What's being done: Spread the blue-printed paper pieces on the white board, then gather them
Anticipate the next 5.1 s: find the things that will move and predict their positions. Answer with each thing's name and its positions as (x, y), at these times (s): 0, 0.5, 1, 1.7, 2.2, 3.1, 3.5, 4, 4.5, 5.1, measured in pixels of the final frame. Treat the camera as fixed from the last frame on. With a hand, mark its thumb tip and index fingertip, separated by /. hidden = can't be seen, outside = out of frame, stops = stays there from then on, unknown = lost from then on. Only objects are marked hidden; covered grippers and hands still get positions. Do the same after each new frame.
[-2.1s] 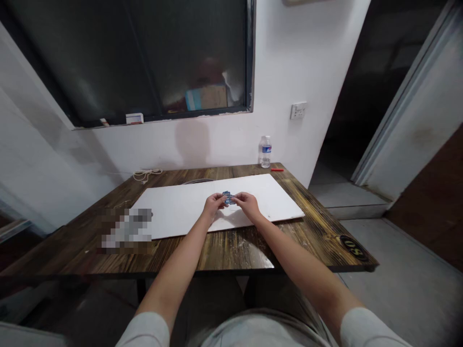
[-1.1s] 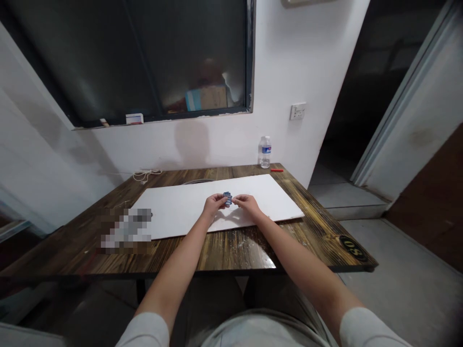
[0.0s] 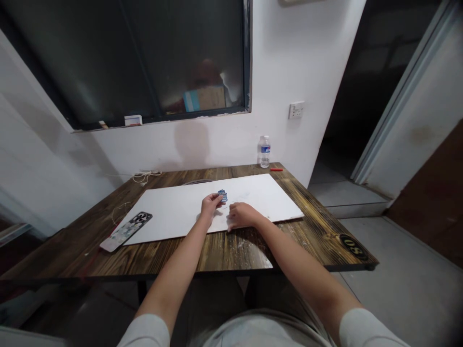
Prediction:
right hand: (229, 232)/(233, 223) (228, 231)/(231, 226) (225, 208)/(229, 213) (232, 198)/(234, 207) (231, 199)/(232, 209) (232, 199)/(230, 200) (225, 229)/(221, 215) (222, 228)/(223, 227) (232, 197)/(235, 202) (237, 199)/(237, 196)

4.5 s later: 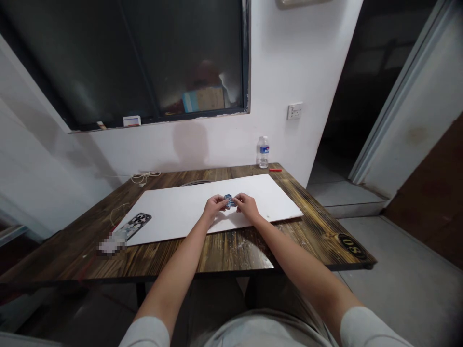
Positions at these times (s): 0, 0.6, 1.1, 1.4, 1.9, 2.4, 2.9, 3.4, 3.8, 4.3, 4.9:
right hand: (232, 198)/(234, 203) (237, 200)/(237, 196) (236, 208)/(235, 207) (239, 208)/(234, 206) (234, 201)/(232, 198) (230, 201)/(232, 198) (231, 236)/(225, 221) (227, 231)/(232, 230) (226, 205)/(228, 207) (231, 200)/(236, 203) (244, 189)/(241, 194)

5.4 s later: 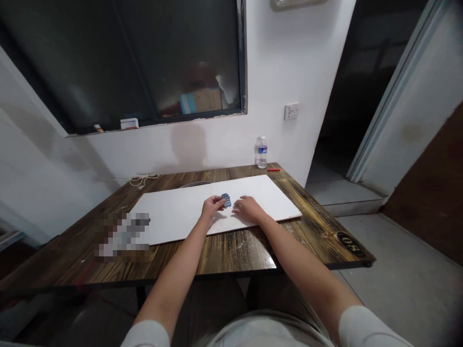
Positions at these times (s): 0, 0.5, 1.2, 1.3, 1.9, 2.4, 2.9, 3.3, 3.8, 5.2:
right hand: (233, 212)/(235, 209) (228, 236)/(224, 227) (226, 231)/(224, 231) (225, 230)/(224, 230) (233, 197)/(233, 200) (235, 195)/(234, 197) (236, 207)/(241, 199) (237, 208)/(239, 207) (241, 206)/(238, 205) (228, 206)/(236, 205)

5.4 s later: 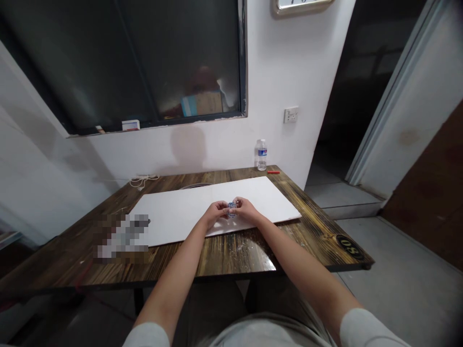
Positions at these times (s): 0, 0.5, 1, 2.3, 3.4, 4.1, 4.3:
right hand: (228, 211)/(235, 206) (228, 216)/(233, 205) (229, 207)/(236, 206) (227, 217)/(223, 198) (227, 208)/(234, 210) (231, 204)/(235, 206) (231, 204)/(237, 206)

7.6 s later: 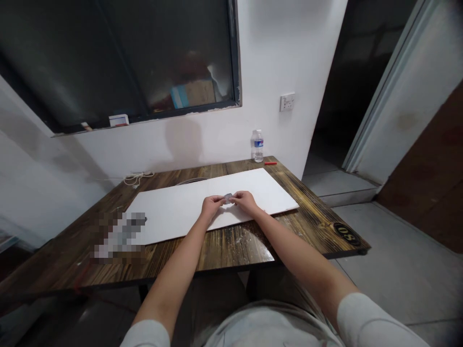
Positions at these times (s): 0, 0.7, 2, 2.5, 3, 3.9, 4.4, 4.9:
bunch of blue-printed paper pieces: (228, 199) (228, 200) (232, 199) (231, 198) (228, 200) (232, 203) (218, 199) (218, 198)
left hand: (228, 199)/(226, 199) (228, 204)/(229, 203) (232, 208)/(234, 202) (237, 212)/(240, 206) (228, 211)/(231, 208) (225, 205)/(228, 207) (245, 206)/(245, 198) (222, 214)/(224, 209)
right hand: (229, 199)/(231, 202) (229, 206)/(233, 207) (239, 192)/(235, 195) (242, 192)/(236, 195) (243, 194)/(239, 197) (249, 187)/(245, 191) stops

